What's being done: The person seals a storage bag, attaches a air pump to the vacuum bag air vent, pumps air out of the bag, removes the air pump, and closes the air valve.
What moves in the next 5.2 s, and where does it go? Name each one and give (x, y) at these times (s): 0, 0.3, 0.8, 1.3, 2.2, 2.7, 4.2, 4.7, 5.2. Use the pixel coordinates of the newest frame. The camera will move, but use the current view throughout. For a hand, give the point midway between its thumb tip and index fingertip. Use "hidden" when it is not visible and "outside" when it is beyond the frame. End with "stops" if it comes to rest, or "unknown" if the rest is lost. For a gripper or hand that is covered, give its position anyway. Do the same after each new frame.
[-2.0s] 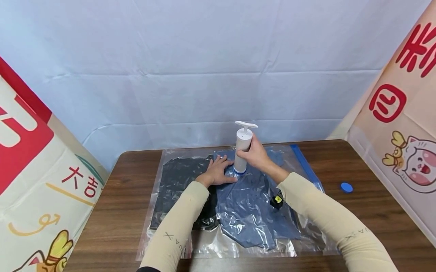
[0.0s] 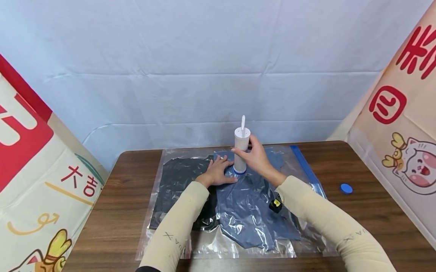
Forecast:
right hand: (243, 141) (246, 141) (243, 140) (244, 140) (248, 139) (244, 138) (248, 138) (244, 137) (248, 134)

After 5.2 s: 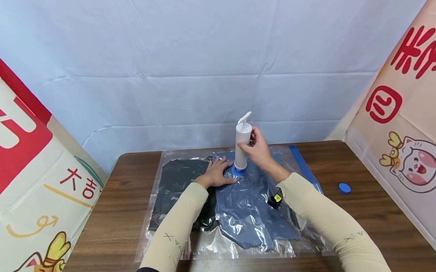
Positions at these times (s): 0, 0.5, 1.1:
white hand air pump: (243, 144) (246, 141) (281, 131)
right hand: (247, 135) (252, 131) (284, 118)

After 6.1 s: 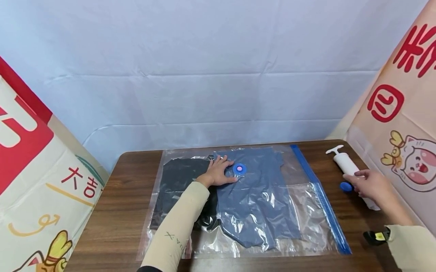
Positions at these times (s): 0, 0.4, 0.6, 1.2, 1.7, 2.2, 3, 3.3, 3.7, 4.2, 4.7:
round blue valve cap: (346, 187) (346, 185) (345, 185) (345, 186) (343, 185) (333, 178) (302, 160) (287, 158) (267, 156) (247, 163) (241, 167)
right hand: (356, 175) (349, 181) (350, 184) (351, 188) (349, 187) (338, 179) (306, 162) (291, 160) (272, 158) (251, 163) (246, 168)

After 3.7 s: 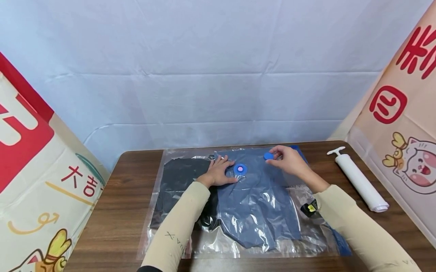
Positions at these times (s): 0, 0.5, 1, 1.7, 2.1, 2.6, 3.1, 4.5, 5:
round blue valve cap: (268, 156) (248, 163) (242, 167) stops
right hand: (273, 158) (252, 164) (247, 168) stops

